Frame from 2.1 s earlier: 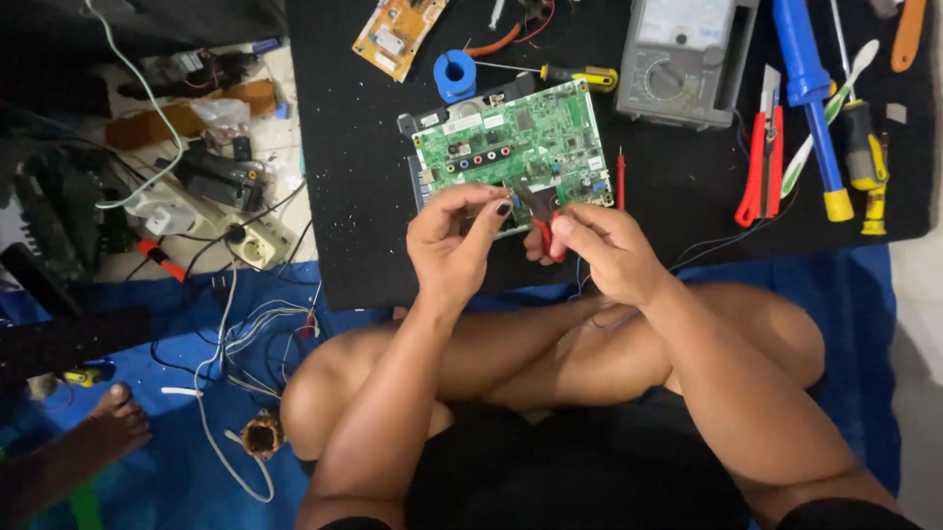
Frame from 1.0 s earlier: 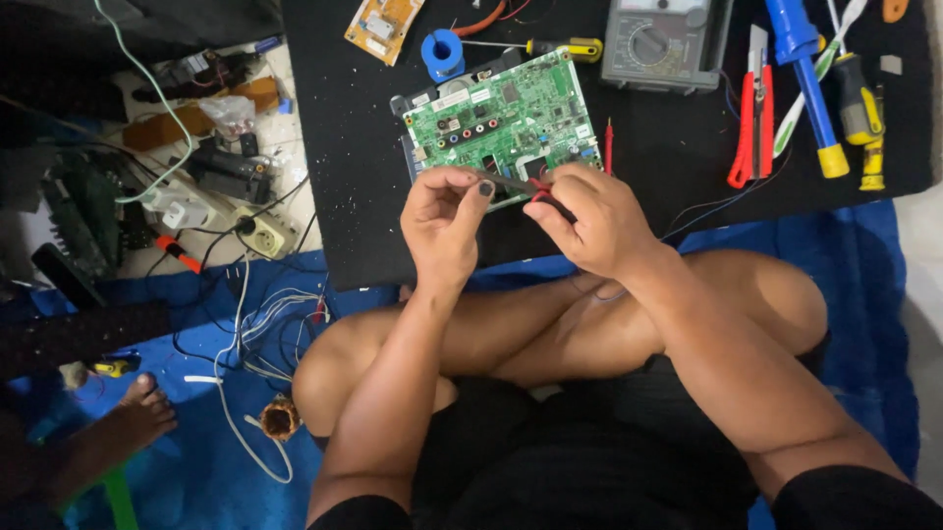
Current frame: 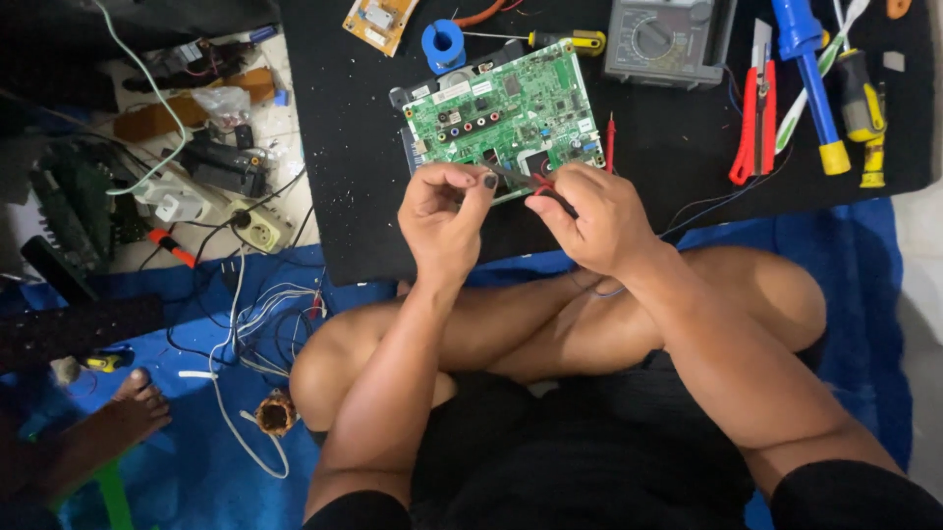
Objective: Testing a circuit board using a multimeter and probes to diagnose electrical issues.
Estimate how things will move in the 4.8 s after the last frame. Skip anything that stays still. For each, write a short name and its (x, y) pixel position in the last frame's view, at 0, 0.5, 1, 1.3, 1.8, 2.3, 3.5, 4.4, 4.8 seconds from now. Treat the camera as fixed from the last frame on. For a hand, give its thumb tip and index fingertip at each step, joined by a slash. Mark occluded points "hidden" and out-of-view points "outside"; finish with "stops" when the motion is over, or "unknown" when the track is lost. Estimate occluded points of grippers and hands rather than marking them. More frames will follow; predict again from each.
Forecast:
red-handled pliers: (539, 183) (658, 107) (678, 80) (924, 65) (867, 82) (861, 117) stops
red multimeter probe: (610, 143) (610, 143) (610, 143) (610, 143) (610, 143) (610, 143) (682, 94) (695, 145) (592, 230)
black multimeter probe: hidden hidden hidden hidden hidden hidden (666, 93) (676, 118) (561, 225)
small thin wire piece: (485, 169) hidden hidden hidden hidden hidden hidden hidden (400, 209)
left hand: (495, 177)/(471, 184) (489, 176)/(464, 181) (439, 163)/(440, 134) (384, 164)/(381, 146) (391, 167)/(379, 150) (398, 159)/(389, 148) (393, 130)/(392, 119) (451, 168)/(462, 168) (559, 242)/(577, 238)
right hand: (533, 200)/(557, 203) (656, 115)/(630, 157) (675, 115)/(657, 107) (846, 86)/(871, 91) (815, 93)/(835, 106) (642, 179)/(679, 143) (686, 120)/(696, 106) (682, 157)/(695, 137) (587, 247)/(591, 225)

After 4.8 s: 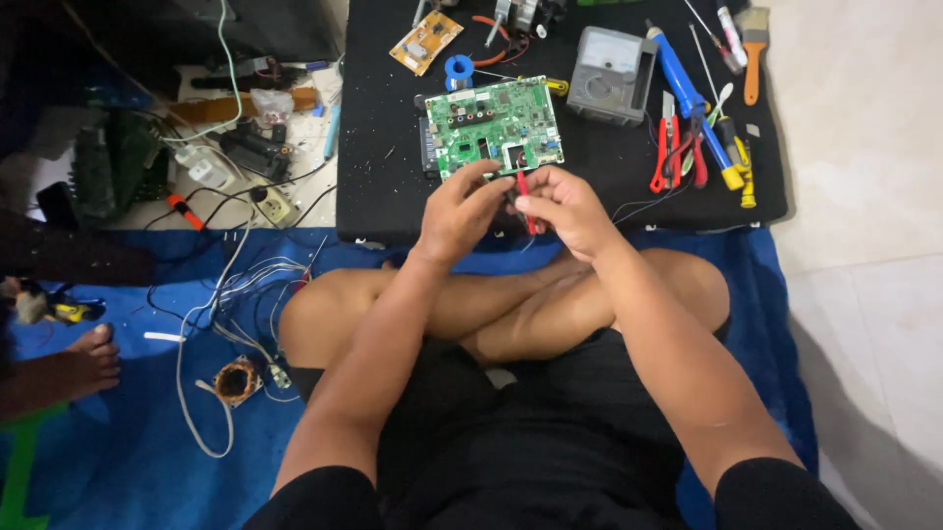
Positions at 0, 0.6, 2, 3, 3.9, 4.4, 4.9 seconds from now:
red multimeter probe: (525, 200) (585, 135) (544, 166) stops
black multimeter probe: (501, 180) (454, 150) (468, 164) stops
left hand: (499, 189)/(510, 182) (464, 154)/(460, 140) (481, 168)/(478, 155) stops
right hand: (519, 201)/(522, 188) (595, 132)/(588, 112) (534, 169)/(533, 162) stops

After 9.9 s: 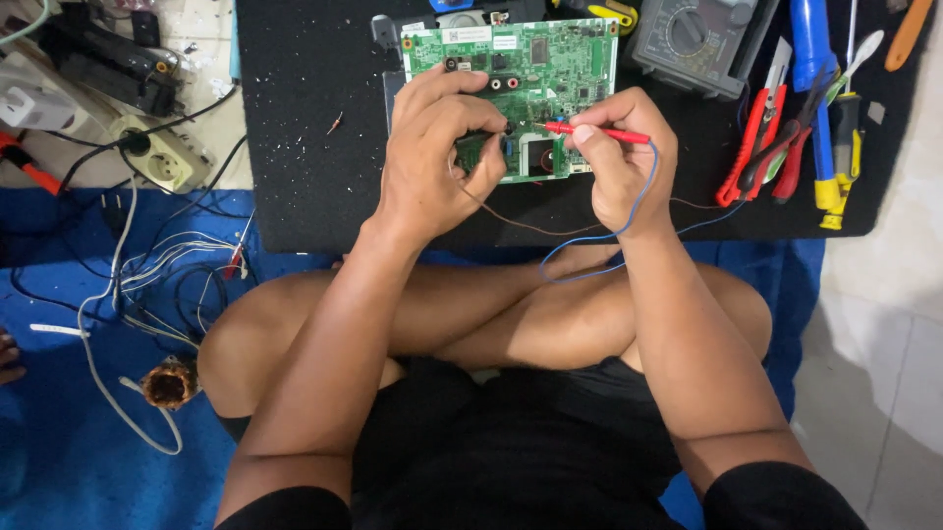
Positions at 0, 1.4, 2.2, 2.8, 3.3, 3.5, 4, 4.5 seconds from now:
red multimeter probe: (600, 132) (568, 161) stops
right hand: (587, 132)/(585, 127) (552, 163)/(555, 152) stops

